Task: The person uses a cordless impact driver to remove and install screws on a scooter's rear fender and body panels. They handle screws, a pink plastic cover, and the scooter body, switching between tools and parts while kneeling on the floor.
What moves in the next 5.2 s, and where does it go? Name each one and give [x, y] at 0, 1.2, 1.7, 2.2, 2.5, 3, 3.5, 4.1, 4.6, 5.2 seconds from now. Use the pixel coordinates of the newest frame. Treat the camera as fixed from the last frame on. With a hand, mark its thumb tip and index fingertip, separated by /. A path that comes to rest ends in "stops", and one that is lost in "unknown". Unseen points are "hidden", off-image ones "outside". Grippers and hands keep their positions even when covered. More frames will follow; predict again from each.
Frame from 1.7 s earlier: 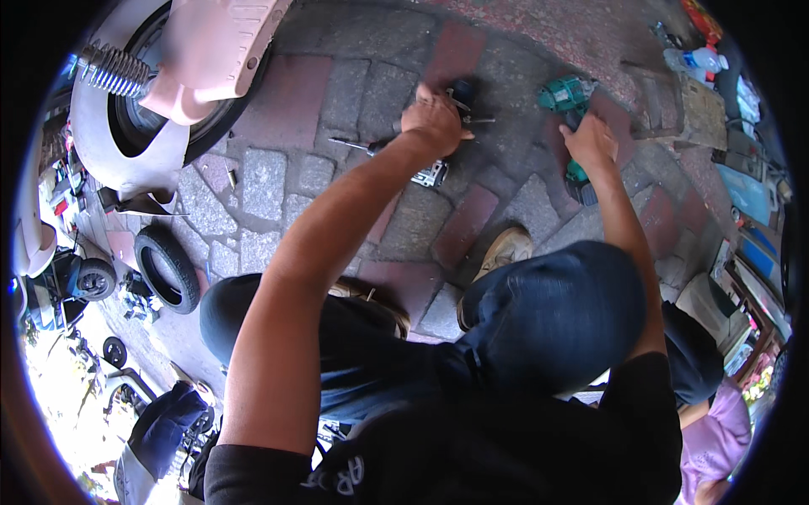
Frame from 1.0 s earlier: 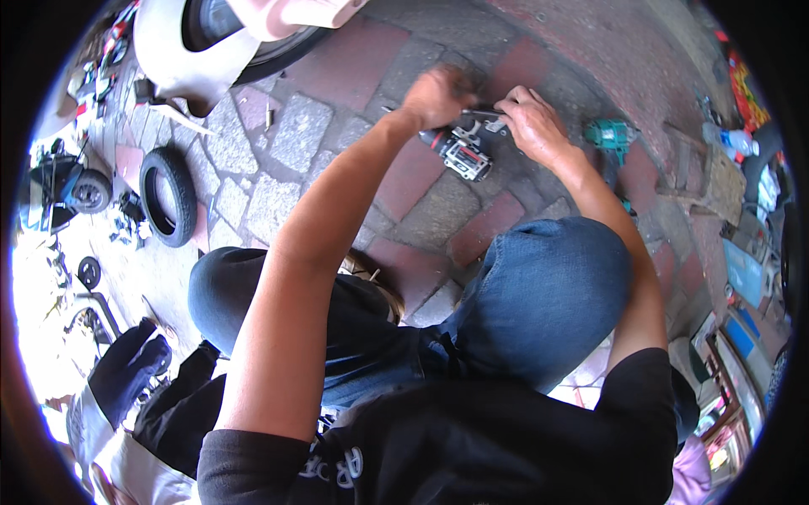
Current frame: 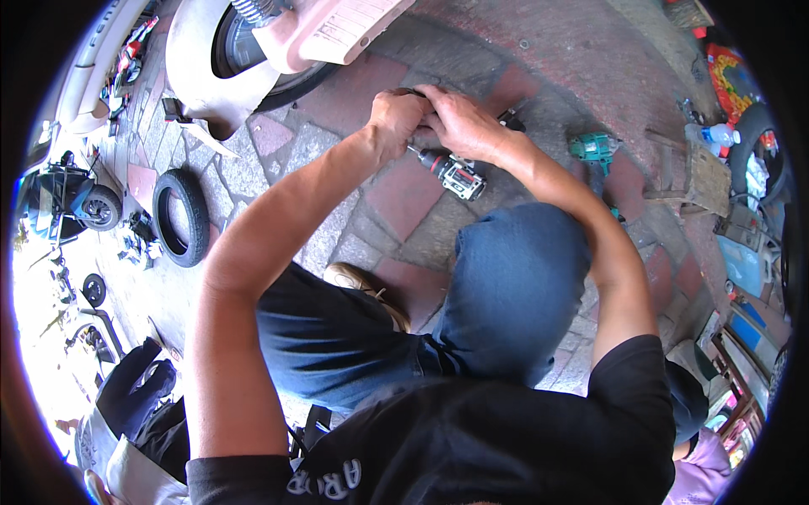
small metal pry tool: hidden [376, 47] [376, 40] hidden hidden hidden [408, 20] [402, 23] [404, 19] hidden
small round screw cap: hidden hidden hidden [377, 43] [438, 60] hidden hidden hidden hidden hidden
left hand: [436, 97]/[435, 100] [333, 42]/[344, 45] [334, 42]/[347, 47] [331, 43]/[344, 44] [330, 41]/[351, 54] [332, 40]/[352, 60] [333, 34]/[356, 43] stops
right hand: [422, 118]/[424, 95] [387, 52]/[379, 57] [384, 47]/[379, 50] [385, 44]/[387, 62] [439, 60]/[432, 69] [485, 71]/[495, 83] [412, 29]/[405, 30] [407, 26]/[403, 22] [407, 23]/[404, 26] [402, 20]/[401, 37]

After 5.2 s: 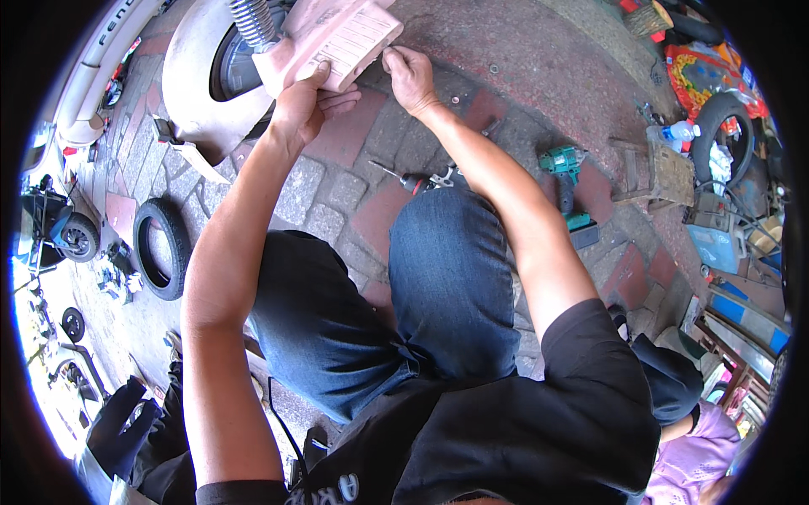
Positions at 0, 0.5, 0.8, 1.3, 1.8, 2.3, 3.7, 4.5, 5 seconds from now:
white and black cordless drill: [435, 181] [435, 181] [435, 181] [435, 181] [435, 181] [435, 181] [419, 147] [410, 140] [406, 129]
small round screw cap: hidden hidden [390, 45] [457, 80] [491, 100] [505, 103] stops
left hand: [323, 63]/[342, 71] [323, 62]/[341, 70] [323, 65]/[342, 73] [327, 63]/[344, 79] [328, 61]/[346, 72] [317, 64]/[333, 70] [313, 61]/[331, 68] [310, 63]/[328, 65] [303, 57]/[319, 60]
right hand: [387, 50]/[384, 67] [390, 46]/[385, 63] [393, 40]/[372, 44] [456, 83]/[456, 84] [494, 106]/[498, 107] [489, 154]/[474, 127] [406, 171]/[405, 146] [397, 165]/[394, 140] [403, 158]/[401, 129]

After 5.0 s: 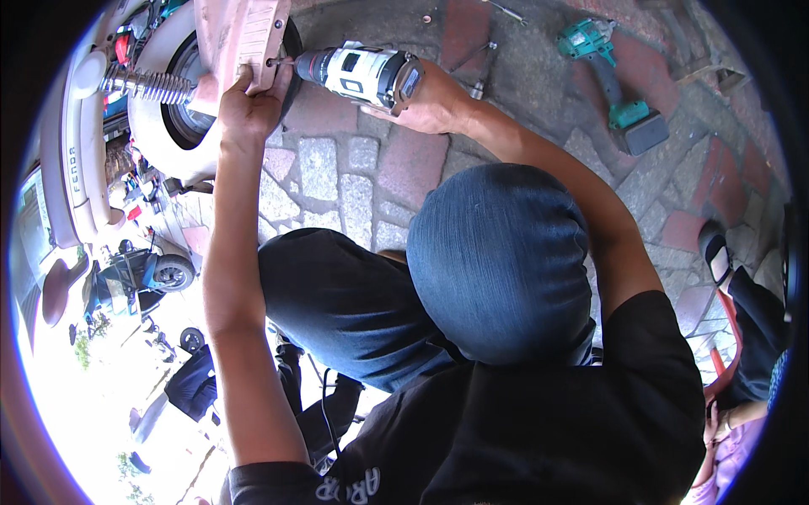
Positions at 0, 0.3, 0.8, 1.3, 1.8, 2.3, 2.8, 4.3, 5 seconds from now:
teal cordless impact driver: [600, 67] [600, 67] [600, 67] [600, 67] [600, 67] [600, 67] [600, 67] outside [380, 27]
white and black cordless drill: [367, 78] [374, 74] [384, 77] [518, 63] outside [558, 105] [549, 178] [299, 278] [299, 278]
pink plastic cover: [243, 43] [243, 41] [249, 41] [323, 10] outside outside outside stops
socket with extension bar: [483, 73] [483, 73] [483, 73] [483, 73] [483, 73] [483, 73] [483, 73] [291, 17] [273, 9]
left hand: [243, 71]/[263, 61] [243, 67]/[259, 57] [248, 65]/[263, 58] [346, 15]/[352, 8] outside outside [444, 26]/[436, 35] outside outside
right hand: [371, 110]/[357, 82] [366, 110]/[357, 80] [370, 113]/[366, 82] [480, 97]/[474, 82] [519, 30]/[522, 26] [542, 120]/[554, 101] [565, 177]/[558, 149] [398, 15]/[415, 14] [365, 22]/[372, 33]

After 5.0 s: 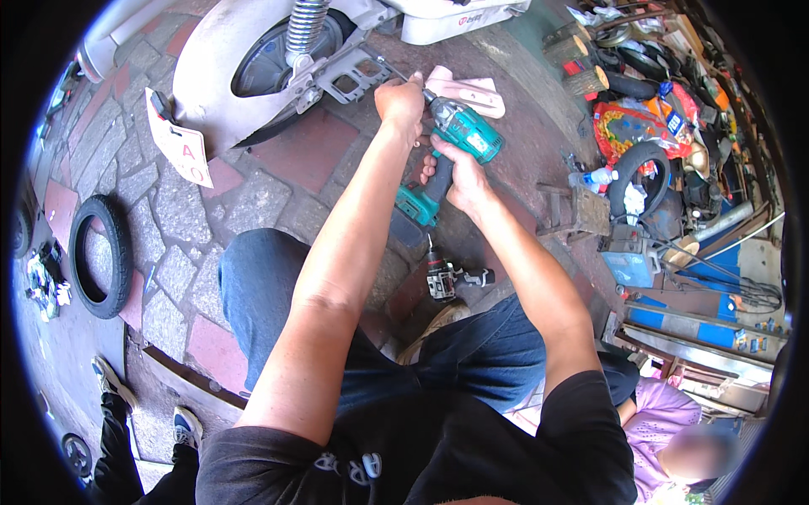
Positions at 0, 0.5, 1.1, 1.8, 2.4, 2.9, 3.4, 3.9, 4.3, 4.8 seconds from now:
teal cordless impact driver: [451, 151] [435, 154] [447, 146] [450, 167] [433, 176] [412, 182] [417, 182] [432, 194] [431, 210] [431, 219]
gray metal bracket: [353, 76] [353, 76] [353, 76] [353, 76] [353, 76] [353, 76] [361, 70] [384, 80] [399, 136] [410, 146]
socket with extension bar: [394, 69] [388, 69] [389, 68] [397, 78] [360, 99] [346, 92] [346, 93] [375, 103] [362, 103] [347, 103]
left hand: [419, 71]/[421, 85] [405, 74]/[412, 82] [413, 77]/[418, 90] [419, 91]/[428, 103] [385, 106]/[397, 115] [325, 89]/[343, 84] [331, 90]/[340, 86] [360, 95]/[372, 91] [383, 147]/[388, 143] [396, 151]/[401, 158]
right hand: [435, 137]/[421, 142] [411, 146]/[406, 150] [419, 140]/[417, 151] [424, 157]/[420, 168] [404, 173]/[404, 183] [383, 177]/[375, 172] [386, 177]/[386, 183] [404, 188]/[398, 185] [407, 199]/[407, 205] [408, 210]/[401, 213]

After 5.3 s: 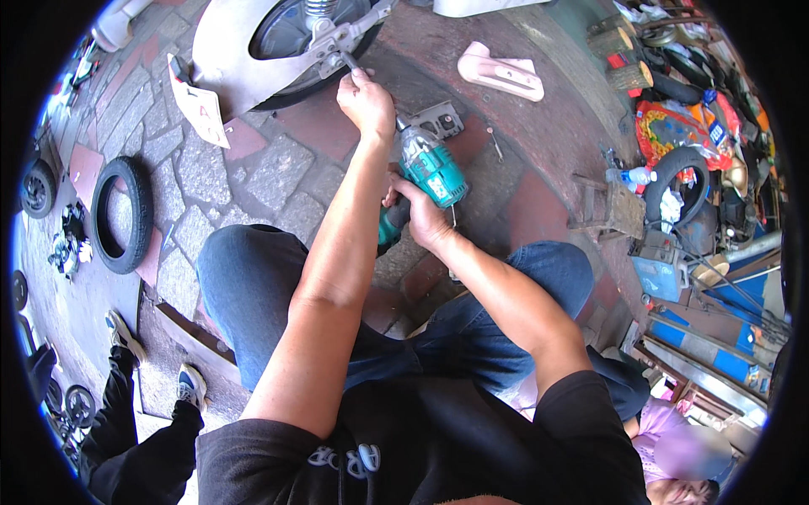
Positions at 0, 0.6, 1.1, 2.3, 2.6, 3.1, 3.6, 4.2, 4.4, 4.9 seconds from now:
teal cordless impact driver: [425, 179] [428, 156] [429, 160] [420, 169] [419, 169] [417, 167] [417, 166] [419, 180] [420, 183] [417, 189]
socket with extension bar: [355, 69] [354, 67] [359, 71] [345, 78] [345, 77] [347, 77] [349, 77] [351, 84] stops
left hand: [355, 70]/[371, 75] [344, 59]/[364, 61] [327, 62]/[349, 59] [311, 70]/[328, 56] [312, 68]/[328, 56] [317, 68]/[334, 57] [312, 66]/[330, 59] [323, 55]/[333, 58] [322, 53]/[333, 58] [315, 57]/[335, 57]
right hand: [393, 174]/[386, 171] [395, 153]/[389, 159] [397, 157]/[396, 164] [390, 167]/[384, 162] [387, 166]/[383, 161] [383, 167]/[387, 170] [386, 166]/[389, 166] [389, 180]/[390, 167] [389, 184]/[390, 171] [386, 193]/[388, 181]

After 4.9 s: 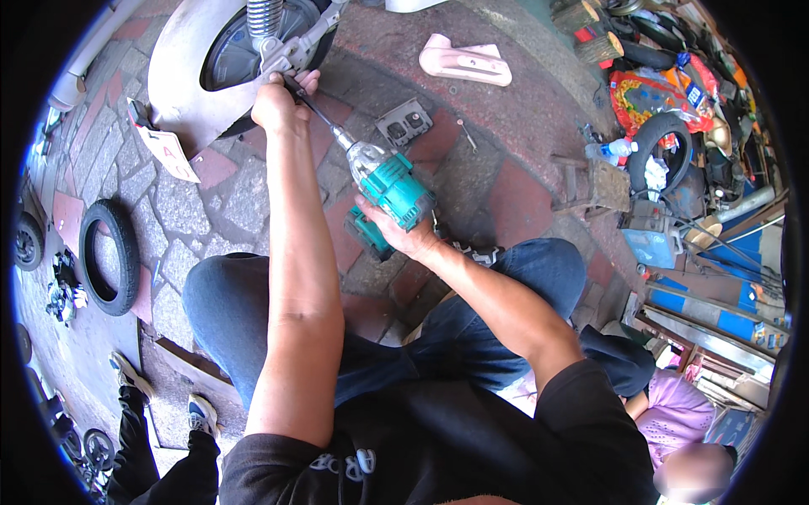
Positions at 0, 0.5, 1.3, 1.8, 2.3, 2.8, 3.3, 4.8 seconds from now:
teal cordless impact driver: [389, 196] [384, 217] [398, 229] [490, 186] [559, 193] [508, 145] [441, 118] [399, 63]
socket with extension bar: [308, 101] [307, 105] [373, 156] hidden hidden hidden hidden hidden
long thin driver bit: hidden hidden hidden hidden hidden [393, 69] [382, 36] [366, 19]
left hand: [271, 75]/[291, 72] [265, 73]/[289, 67] [354, 129]/[364, 125] [440, 156]/[441, 149] [436, 164]/[433, 157] [397, 77]/[400, 76] [358, 27]/[376, 24] outside/[372, 3]
right hand: [358, 205]/[359, 191] [352, 227]/[354, 211] [375, 217]/[371, 220] [464, 172]/[453, 173] [550, 163]/[536, 156] [481, 126]/[474, 125] [417, 94]/[402, 103] [385, 40]/[373, 50]

